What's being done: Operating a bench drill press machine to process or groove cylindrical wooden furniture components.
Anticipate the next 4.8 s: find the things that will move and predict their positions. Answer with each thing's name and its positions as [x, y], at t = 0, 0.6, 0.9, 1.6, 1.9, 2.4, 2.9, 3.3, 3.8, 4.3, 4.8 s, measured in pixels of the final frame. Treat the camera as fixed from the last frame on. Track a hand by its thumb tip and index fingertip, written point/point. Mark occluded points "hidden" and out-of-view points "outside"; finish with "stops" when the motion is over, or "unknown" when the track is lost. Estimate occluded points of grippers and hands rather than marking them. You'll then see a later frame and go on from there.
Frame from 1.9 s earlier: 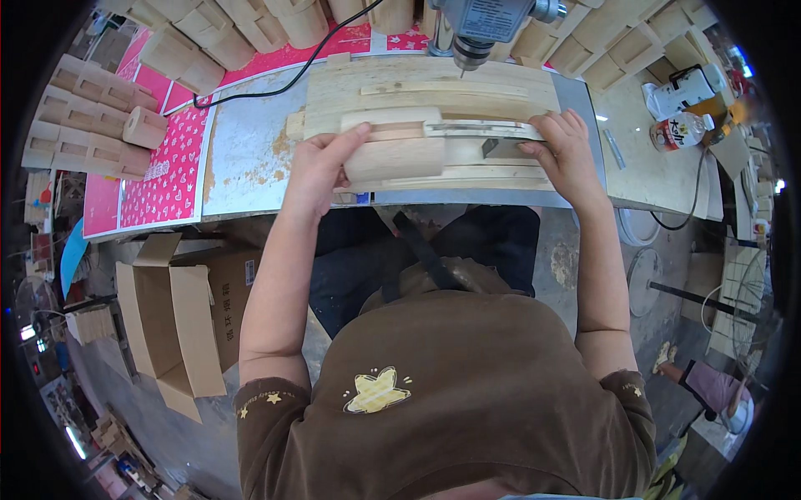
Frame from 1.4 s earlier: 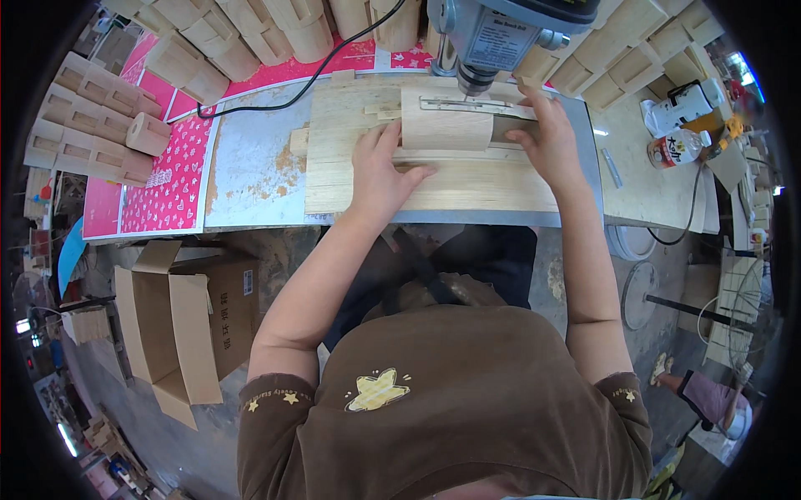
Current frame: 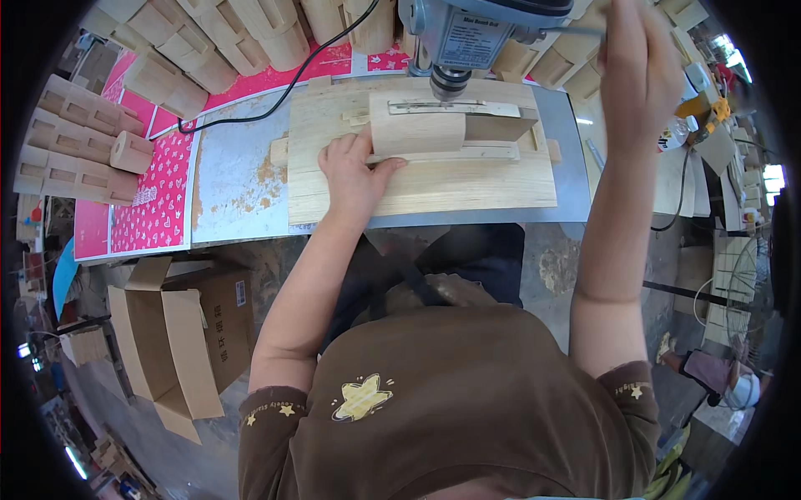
grooved wooden cylinder: [418, 124] [446, 122] [446, 121] [442, 125] [288, 149] [92, 158] [106, 135] stops
grooved wooden cylinder: [151, 76] [151, 76] [151, 76] [151, 76] [151, 76] [151, 76] [151, 76] [151, 76] [147, 85] [344, 178] [373, 194]
wooden jig with metal guide arm: [477, 131] [503, 131] [502, 131] [497, 137] [465, 164] [457, 194] [455, 196] [453, 196] [452, 192] [459, 179] [463, 180]
metal drill press feed handle: [579, 30] [541, 71] [539, 73] [542, 29] stops
left hand: [403, 164]/[379, 125] [426, 162]/[404, 121] [426, 162]/[404, 121] [414, 161]/[401, 132] [275, 164]/[261, 143] [99, 159]/[86, 151] [101, 140]/[95, 131] [162, 84]/[125, 87] [152, 100]/[139, 112] [306, 171]/[316, 146] [345, 182]/[357, 158]
right hand: [592, 21]/[585, 23] [535, 110]/[530, 106] [526, 117]/[519, 110] [522, 132]/[521, 109] [534, 173]/[533, 151] [519, 188]/[522, 171] [522, 193]/[526, 179] [519, 194]/[525, 179] [512, 199]/[517, 176] [515, 171]/[516, 150] [512, 171]/[512, 153]

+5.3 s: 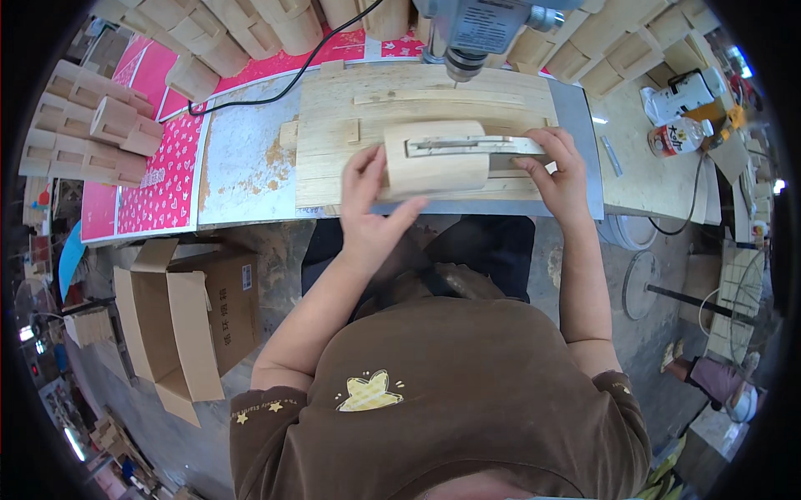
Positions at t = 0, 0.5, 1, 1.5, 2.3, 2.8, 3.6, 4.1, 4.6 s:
grooved wooden cylinder: [436, 159] [429, 109] [429, 113] [425, 114] [455, 113] [460, 113] [460, 112] [416, 123] [389, 152]
wooden jig with metal guide arm: [501, 162] [489, 117] [491, 120] [487, 119] [513, 123] [517, 122] [517, 122] [488, 128] [477, 158]
metal drill press feed handle: [556, 18] [569, 17] [585, 17] [602, 18] [581, 38] [568, 51] [562, 32] [558, 21] [558, 21]
left hand: [421, 197]/[386, 149] [407, 153]/[386, 107] [402, 157]/[387, 119] [398, 156]/[385, 119] [419, 154]/[408, 117] [428, 154]/[416, 116] [436, 149]/[420, 115] [393, 158]/[381, 134] [362, 133]/[362, 155]
right hand: [518, 161]/[525, 135] [504, 116]/[511, 89] [553, 72]/[561, 40] outside outside [583, 90]/[570, 81] unknown

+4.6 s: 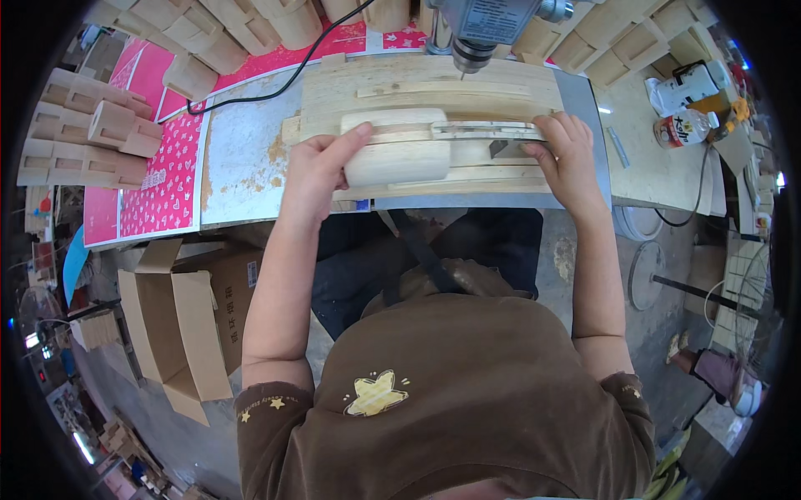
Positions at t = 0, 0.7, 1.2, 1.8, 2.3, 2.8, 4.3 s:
grooved wooden cylinder: [396, 146] [434, 101] [432, 103] [429, 103] [465, 102] [464, 103] [373, 145]
wooden jig with metal guide arm: [484, 150] [494, 108] [494, 112] [492, 113] [524, 114] [522, 114] [475, 146]
metal drill press feed handle: [566, 9] [566, 9] [564, 27] [561, 50] [562, 51] [563, 53] [564, 8]
left hand: [366, 127]/[367, 149] [411, 148]/[387, 104] [408, 147]/[387, 105] [406, 146]/[388, 117] [434, 146]/[419, 102] [435, 144]/[420, 103] [336, 131]/[339, 150]
right hand: [527, 144]/[534, 121] [502, 108]/[507, 76] unknown

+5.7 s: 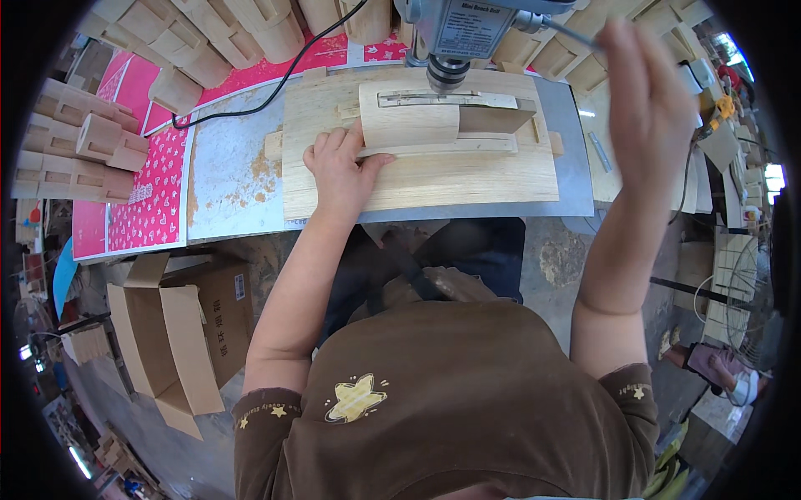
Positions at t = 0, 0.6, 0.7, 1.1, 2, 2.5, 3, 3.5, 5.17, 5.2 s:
grooved wooden cylinder: [409, 115] [411, 116] [428, 114] [446, 114] [448, 114] [345, 129] [77, 133] [73, 121] [68, 132] [68, 132]
wooden jig with metal guide arm: [472, 124] [473, 123] [489, 123] [505, 124] [505, 125] [471, 160] [461, 179] [469, 182] [453, 175] [452, 175]
metal drill press feed handle: [572, 35] [578, 29] [546, 20] [570, 40] hidden hidden hidden hidden hidden hidden
left hand: [389, 160]/[367, 121] [393, 160]/[373, 120] [406, 157]/[387, 116] [421, 157]/[401, 116] [421, 154]/[402, 123] [310, 164]/[297, 125] [83, 132]/[68, 132] [70, 117]/[63, 121] [193, 80]/[164, 93] [190, 80]/[162, 94]
right hand: [606, 39]/[594, 29] [620, 22]/[604, 17] outside [614, 43]/[595, 43] outside [535, 165]/[537, 146] [524, 185]/[528, 167] [529, 196]/[534, 177] [520, 194]/[522, 171] [520, 196]/[522, 173]

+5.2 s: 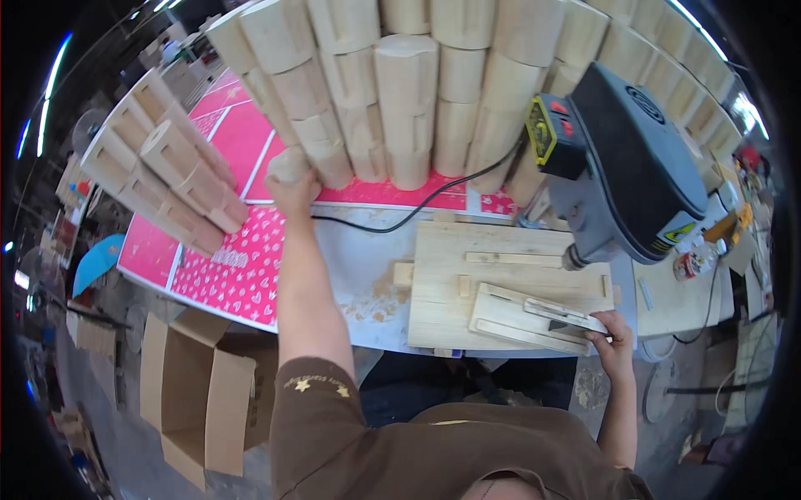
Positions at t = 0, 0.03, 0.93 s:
grooved wooden cylinder: [290, 170] [289, 172] [500, 322]
left hand: [310, 169]/[275, 168] [309, 169]/[274, 168] [470, 340]/[496, 296]
right hand: [588, 337]/[592, 319] [588, 338]/[591, 320] [589, 308]/[590, 291]

